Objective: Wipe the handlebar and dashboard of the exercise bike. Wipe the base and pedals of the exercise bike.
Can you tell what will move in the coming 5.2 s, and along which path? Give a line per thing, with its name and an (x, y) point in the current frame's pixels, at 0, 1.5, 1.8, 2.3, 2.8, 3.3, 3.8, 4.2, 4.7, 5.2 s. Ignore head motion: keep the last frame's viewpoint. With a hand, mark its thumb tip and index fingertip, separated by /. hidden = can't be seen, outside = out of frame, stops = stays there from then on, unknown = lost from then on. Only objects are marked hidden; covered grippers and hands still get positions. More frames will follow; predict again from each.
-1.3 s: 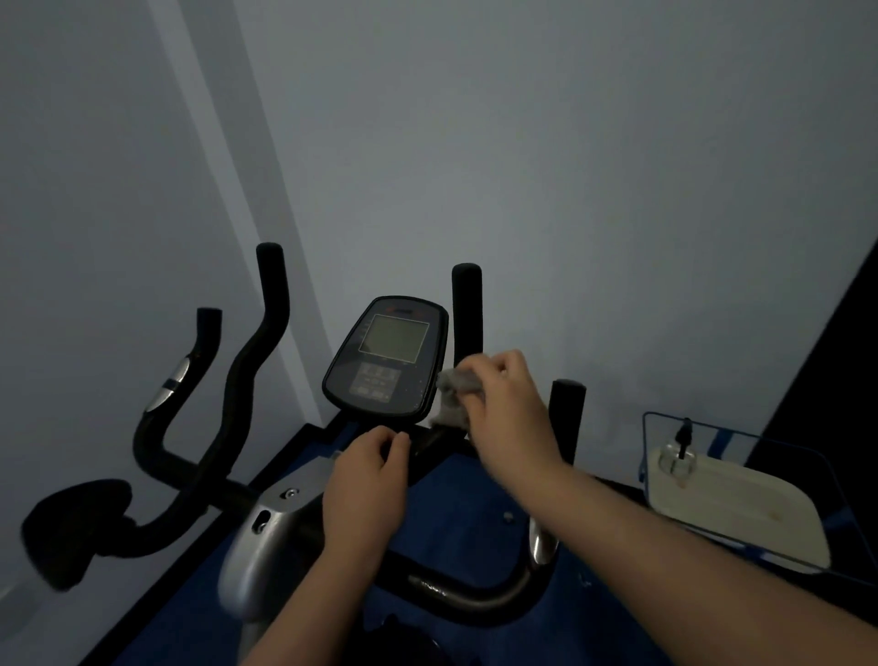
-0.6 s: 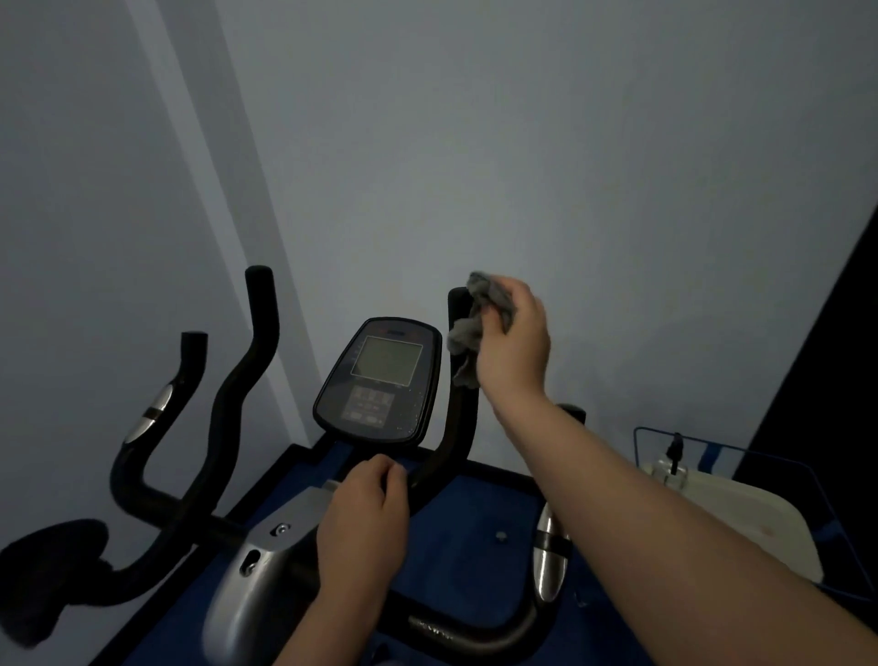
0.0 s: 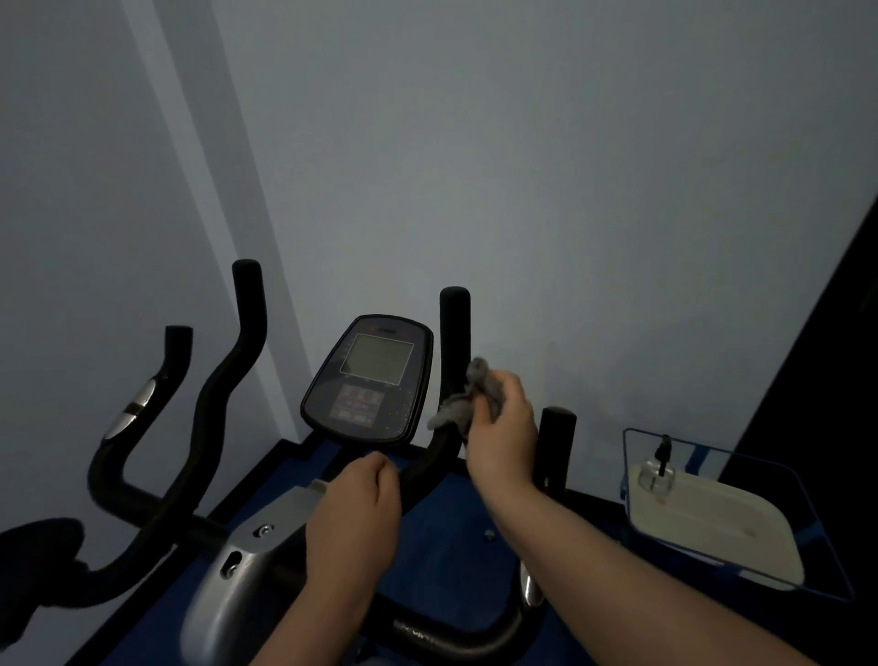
gray cleaning cloth: (469, 395) (338, 596) (325, 563) (290, 578) (277, 585) (381, 640) (505, 628) (605, 615) outside hidden
left hand: (384, 465)/(395, 494) outside/(306, 649) outside/(305, 651) outside/(307, 647) outside/(310, 656) outside/(323, 653) outside outside outside unknown
right hand: (481, 389)/(476, 372) (348, 585)/(326, 566) (320, 551)/(291, 556) (283, 578)/(254, 578) (282, 569)/(251, 562) (394, 641)/(354, 646) (511, 607)/(476, 604) (602, 611)/(593, 589) outside unknown

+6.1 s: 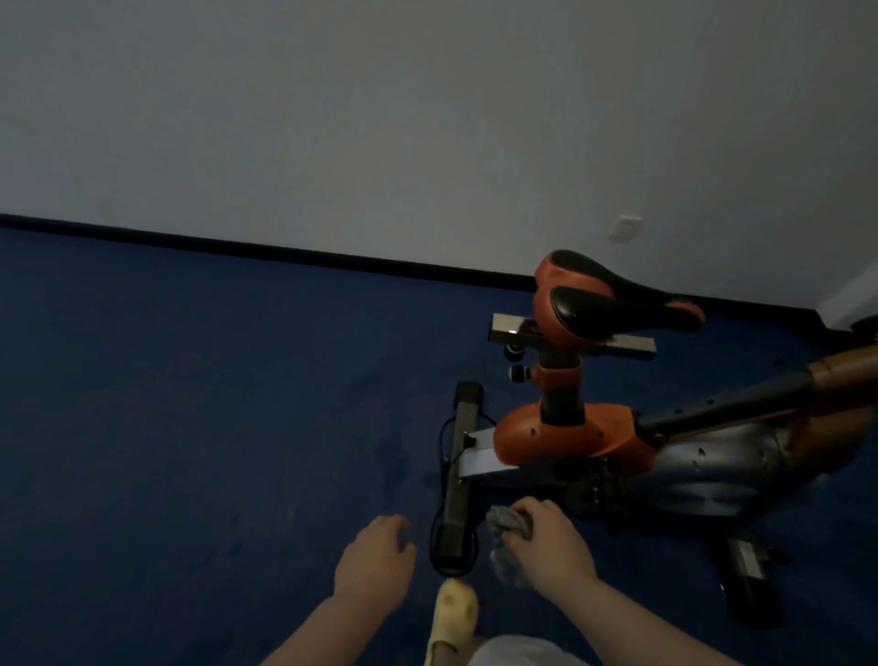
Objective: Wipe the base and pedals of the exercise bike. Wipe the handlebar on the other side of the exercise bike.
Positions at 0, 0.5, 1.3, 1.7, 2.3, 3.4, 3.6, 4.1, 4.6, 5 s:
gray cleaning cloth: (506, 536) (430, 399) (418, 264) (474, 215) (558, 186) (858, 152) outside outside outside outside
left hand: (408, 532)/(412, 519) (360, 410)/(366, 408) (381, 262)/(388, 268) (443, 204)/(448, 212) (527, 165)/(532, 173) (862, 119)/outside outside outside outside outside
right hand: (503, 525)/(505, 515) (430, 400)/(430, 395) (418, 264)/(423, 262) (475, 212)/(478, 214) (555, 185)/(558, 185) (869, 150)/outside outside outside outside outside

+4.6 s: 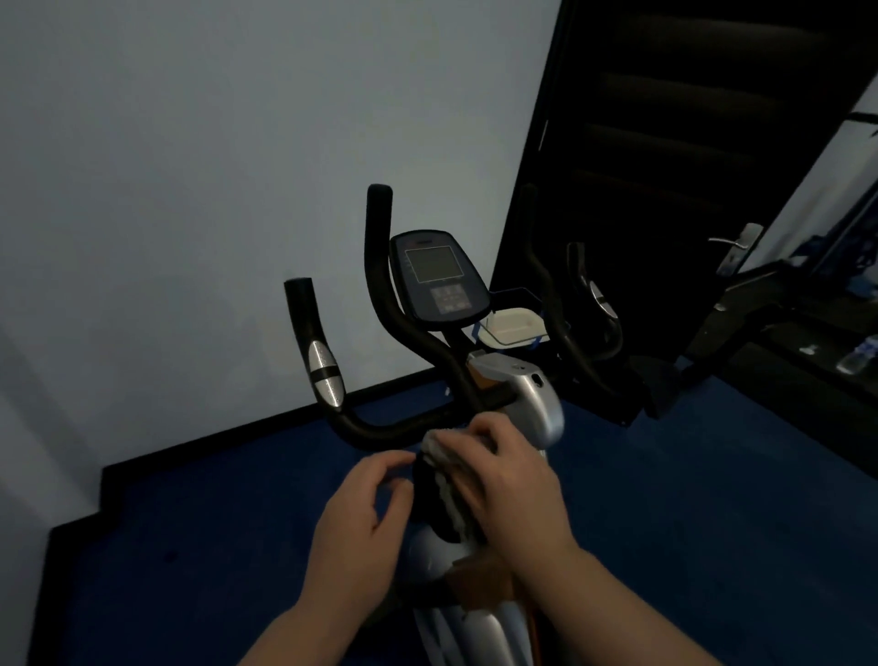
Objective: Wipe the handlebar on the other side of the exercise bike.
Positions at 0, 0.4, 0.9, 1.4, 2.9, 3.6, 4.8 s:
gray cleaning cloth: (446, 470) (459, 464) (491, 496) (493, 485) (441, 486) (454, 501) (486, 405)
left hand: (407, 480)/(419, 456) (414, 479)/(429, 452) (415, 479)/(430, 454) (414, 483)/(429, 455) (406, 476)/(429, 470) (425, 474)/(431, 458) (426, 428)/(442, 415)
right hand: (450, 482)/(438, 437) (461, 460)/(459, 429) (486, 488)/(491, 465) (482, 445)/(489, 437) (429, 480)/(426, 465) (470, 507)/(465, 482) (478, 404)/(477, 382)

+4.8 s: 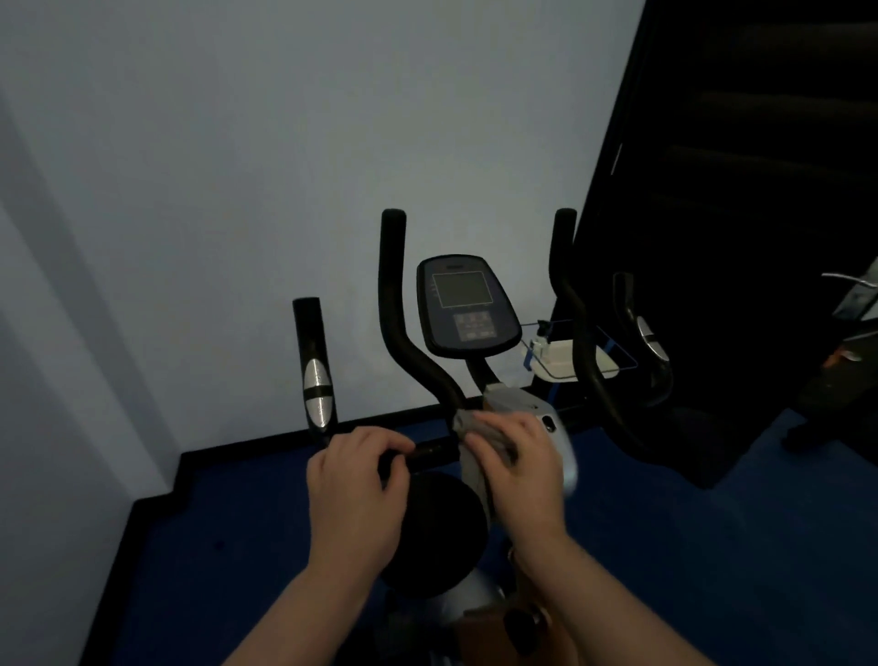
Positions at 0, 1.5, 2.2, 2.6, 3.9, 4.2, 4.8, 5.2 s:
gray cleaning cloth: (476, 445) (403, 341) (417, 364) (479, 426) (448, 388) (440, 378) (387, 320) (389, 311)
left hand: (402, 462)/(418, 451) (337, 325)/(345, 298) (349, 334)/(352, 303) (388, 370)/(406, 362) (334, 322)/(351, 311) (337, 313)/(351, 309) stops
right hand: (468, 443)/(470, 419) (396, 340)/(396, 322) (403, 354)/(402, 335) (469, 417)/(467, 393) (433, 372)/(433, 355) (424, 368)/(424, 347) (381, 305)/(379, 290) (382, 295)/(386, 284)

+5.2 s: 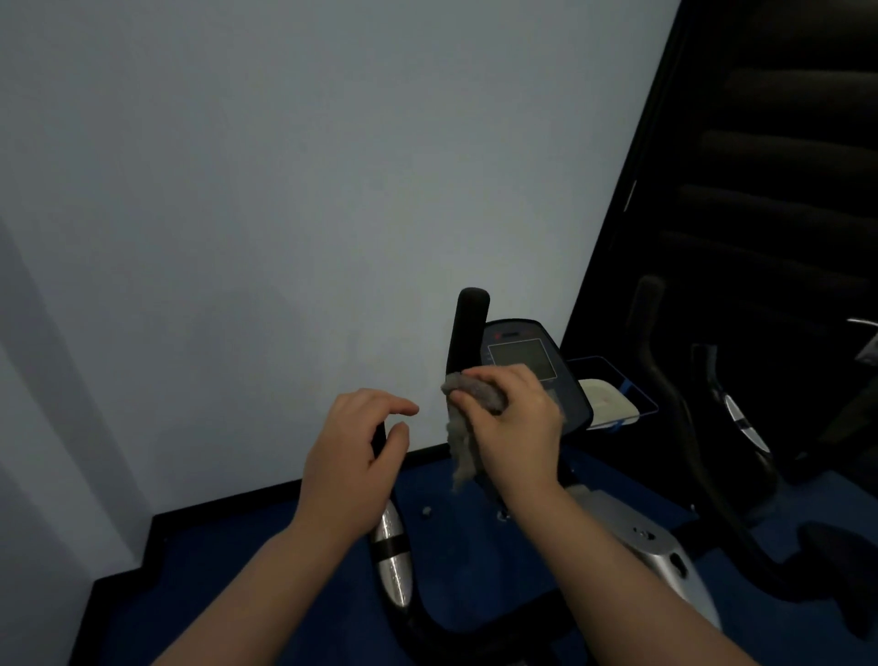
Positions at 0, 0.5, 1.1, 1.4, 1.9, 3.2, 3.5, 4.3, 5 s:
gray cleaning cloth: (465, 416) (479, 401) (455, 353) (450, 362) (465, 421) (489, 424) (557, 507) (621, 579) (596, 560)
left hand: (401, 425)/(419, 413) (392, 446)/(399, 396) (384, 446)/(401, 403) (383, 448)/(402, 400) (388, 453)/(401, 402) (379, 449)/(397, 403) (428, 464)/(417, 409) (594, 586)/(580, 507) (538, 578)/(531, 516)
right hand: (455, 394)/(460, 380) (474, 380)/(487, 374) (444, 323)/(446, 314) (436, 346)/(443, 337) (445, 411)/(441, 390) (474, 431)/(471, 407) (544, 527)/(534, 495) (609, 570)/(601, 552) (597, 577)/(580, 544)

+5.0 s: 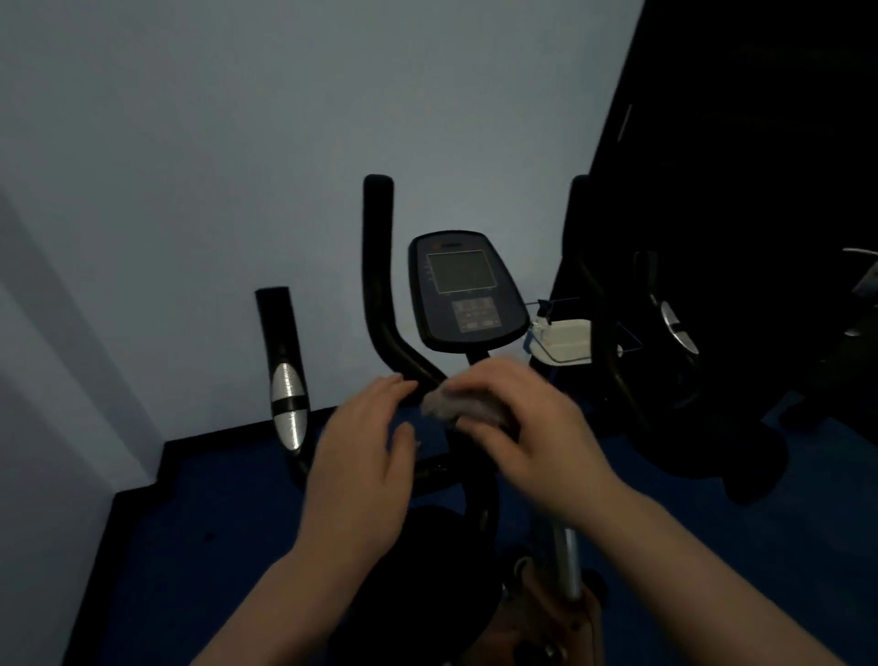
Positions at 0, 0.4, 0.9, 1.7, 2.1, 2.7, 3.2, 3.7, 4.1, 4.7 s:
gray cleaning cloth: (461, 408) (434, 483) (365, 475) (281, 424) (277, 358) (289, 391) (336, 473) (405, 475) (417, 477) (345, 479)
left hand: (409, 423)/(416, 379) (293, 434)/(299, 388) (290, 449)/(297, 397) (275, 385)/(253, 303) (246, 319)/(263, 277) (243, 316)/(266, 280) (278, 395)/(304, 349) (291, 399)/(324, 377) (297, 405)/(326, 383) (294, 407)/(312, 375)
right hand: (462, 424)/(445, 394) (432, 488)/(408, 490) (351, 494)/(339, 455) (271, 407)/(288, 392) (270, 346)/(280, 328) (286, 347)/(297, 343) (327, 481)/(325, 443) (388, 496)/(384, 454) (418, 492)/(394, 469) (311, 503)/(331, 457)

